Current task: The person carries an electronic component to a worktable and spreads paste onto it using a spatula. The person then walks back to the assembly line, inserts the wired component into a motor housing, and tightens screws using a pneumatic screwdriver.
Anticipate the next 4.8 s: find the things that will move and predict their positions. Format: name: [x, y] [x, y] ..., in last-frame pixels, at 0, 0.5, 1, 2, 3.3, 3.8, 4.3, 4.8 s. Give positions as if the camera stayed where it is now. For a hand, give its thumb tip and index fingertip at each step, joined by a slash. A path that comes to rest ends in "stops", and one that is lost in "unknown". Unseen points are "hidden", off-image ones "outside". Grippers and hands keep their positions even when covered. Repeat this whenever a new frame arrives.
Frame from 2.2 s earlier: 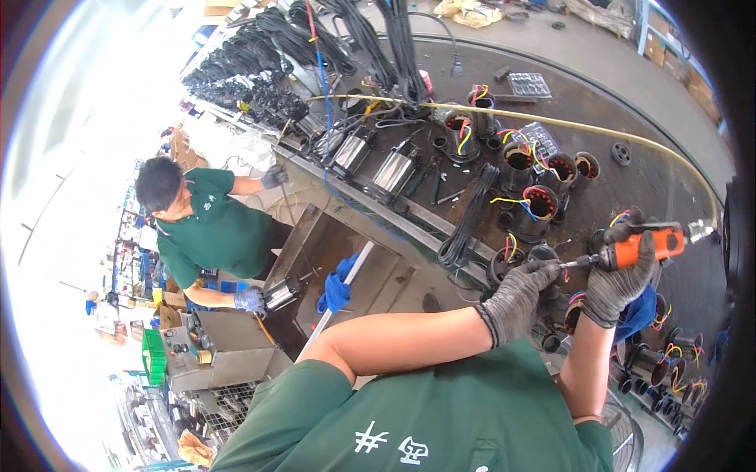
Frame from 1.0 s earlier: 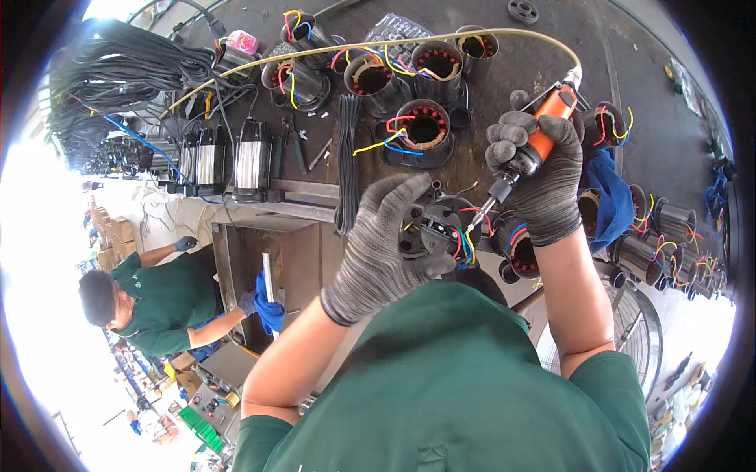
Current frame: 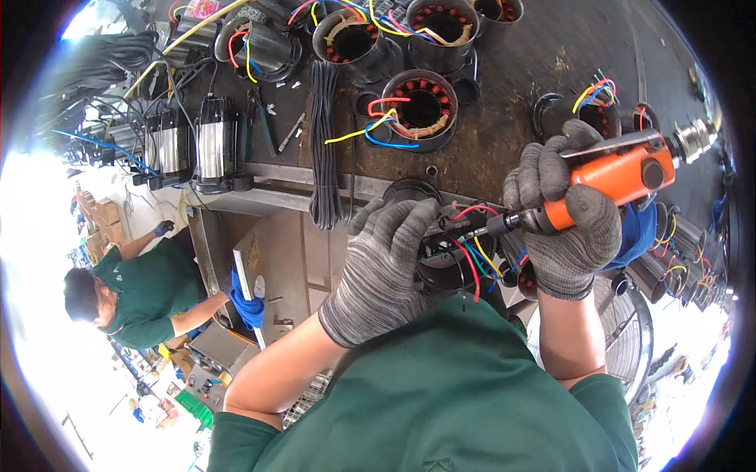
orange pneumatic screwdriver: [608, 179] [599, 170] [594, 211] [573, 262] [573, 274] [570, 275] stops
motor assembly with black wired cap: [449, 256] [461, 251] [469, 251] [470, 253] [467, 247] stops
left hand: [446, 283]/[438, 203] [450, 287]/[453, 224] [442, 257]/[441, 224] [443, 254]/[447, 227] [449, 252]/[448, 230] stops
right hand: [587, 203]/[564, 112] [584, 187]/[566, 101] [550, 230]/[554, 148] [506, 269]/[526, 212] [506, 245]/[529, 229] [504, 278]/[526, 219] [488, 265]/[528, 228] [488, 263]/[524, 226]

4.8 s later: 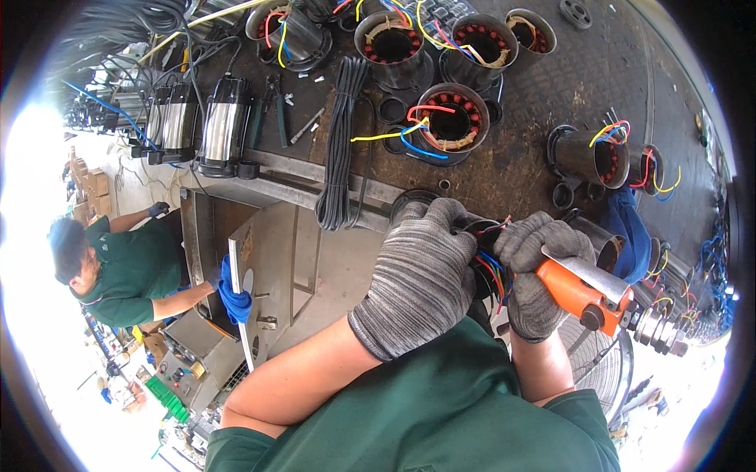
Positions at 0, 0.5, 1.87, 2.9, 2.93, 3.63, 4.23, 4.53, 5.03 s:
orange pneumatic screwdriver: [581, 293] [579, 275] [570, 194] [578, 205] [579, 205] [575, 201] [563, 191] stops
motor assembly with black wired cap: [481, 260] [479, 263] [474, 257] [461, 264] stops
left hand: [465, 265]/[468, 239] [470, 281]/[472, 238] [461, 308]/[467, 239] [439, 254]/[439, 214] [424, 236]/[417, 195] [311, 142]/[311, 131] [428, 278]/[425, 259] [430, 274]/[429, 257] [420, 275]/[421, 256]
right hand: [511, 277]/[547, 245] [507, 263]/[524, 248] [588, 193]/[564, 152] [605, 198]/[566, 165] [607, 200]/[569, 167] [604, 199]/[563, 163] [583, 179]/[546, 149] [581, 181]/[543, 149] [579, 183]/[542, 146]

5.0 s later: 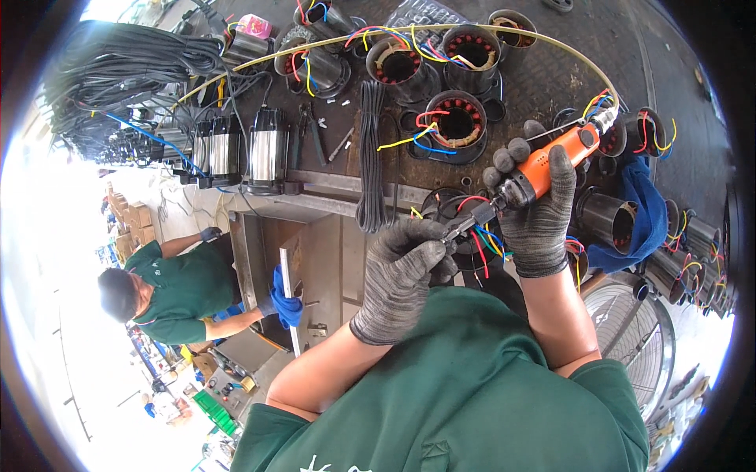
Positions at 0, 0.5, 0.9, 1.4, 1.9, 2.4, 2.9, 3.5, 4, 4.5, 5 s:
orange pneumatic screwdriver: [554, 162] [558, 164] [557, 164] [556, 164] [560, 163] [563, 171] [553, 176] [547, 227] [539, 217] [526, 214] [523, 206]
small silver screw: [444, 241] [447, 236] [450, 239] [454, 242] [463, 243] hidden hidden hidden hidden hidden hidden
left hand: [440, 248]/[441, 234] [441, 242]/[438, 234] [442, 238]/[443, 219] [459, 255]/[440, 207] [480, 277]/[445, 201] [485, 265]/[450, 193] [482, 264]/[452, 193] [488, 257]/[458, 197] [486, 248]/[457, 191] [490, 253]/[460, 198] [488, 252]/[462, 202]
right hand: [563, 152]/[528, 128] [561, 153]/[530, 127] [564, 151]/[536, 128] [567, 148]/[537, 130] [570, 153]/[542, 129] [535, 178]/[535, 125] [514, 182]/[523, 127] [481, 247]/[489, 205] [474, 233]/[482, 191] [457, 235]/[464, 177] [454, 232]/[461, 181]

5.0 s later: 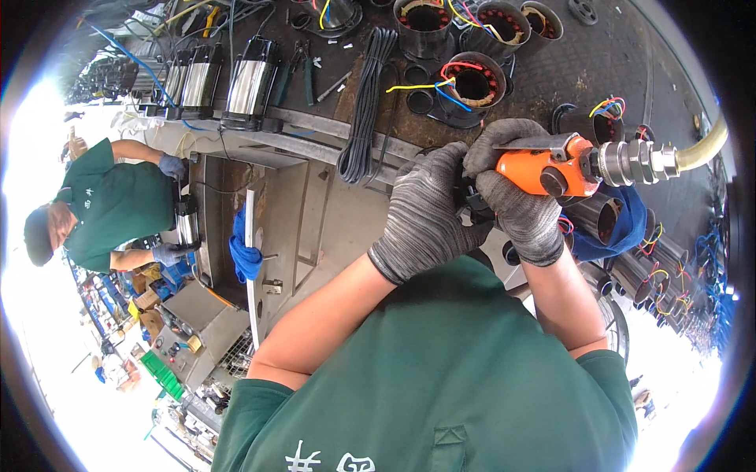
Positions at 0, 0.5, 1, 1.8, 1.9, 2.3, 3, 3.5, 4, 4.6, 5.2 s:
orange pneumatic screwdriver: [546, 169] [543, 145] [572, 164] [581, 152] [586, 158] [585, 147] [593, 90] [536, 80] [541, 86] stops
motor assembly with black wired cap: [475, 198] [481, 196] [482, 193] [489, 189] [492, 190] [491, 188] [466, 205] [464, 194] [467, 180] [460, 192] [458, 186]
left hand: [490, 213]/[472, 158] [493, 213]/[471, 150] [487, 214]/[469, 147] [484, 215]/[465, 149] [485, 214]/[466, 148] [485, 221]/[467, 146] [458, 240]/[445, 165] [454, 236]/[432, 148] [452, 226]/[436, 148] [421, 170]/[421, 162] [469, 172]/[480, 154]
right hand: [472, 182]/[487, 132] [480, 174]/[486, 118] [517, 176]/[526, 120] [554, 159]/[551, 109] [555, 163]/[554, 110] [565, 155]/[555, 105] [605, 79]/[578, 78] [524, 90]/[525, 94] [502, 171]/[495, 144] [502, 181]/[510, 148] [496, 168]/[505, 141]

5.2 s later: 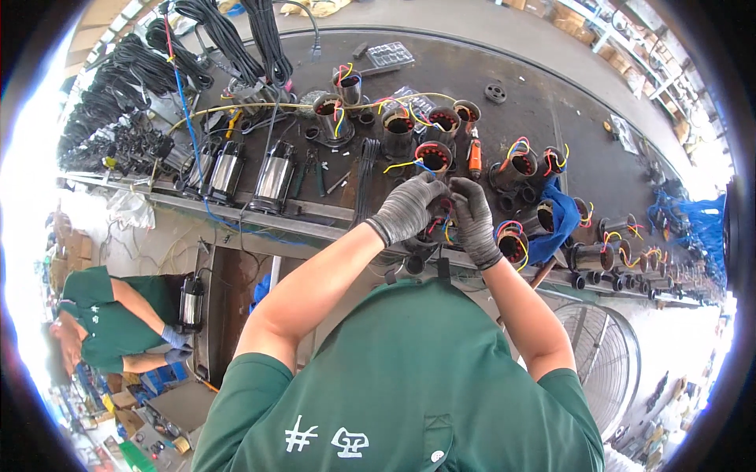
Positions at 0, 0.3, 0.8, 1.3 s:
motor assembly with black wired cap: [437, 218] [434, 224] [425, 229] [418, 235]
left hand: [442, 206]/[445, 192] [436, 200]/[436, 194] [417, 215]/[411, 206] [401, 225]/[397, 221]
right hand: [457, 199]/[457, 182] [458, 203]/[456, 175] [425, 211]/[418, 191] [422, 223]/[416, 214]

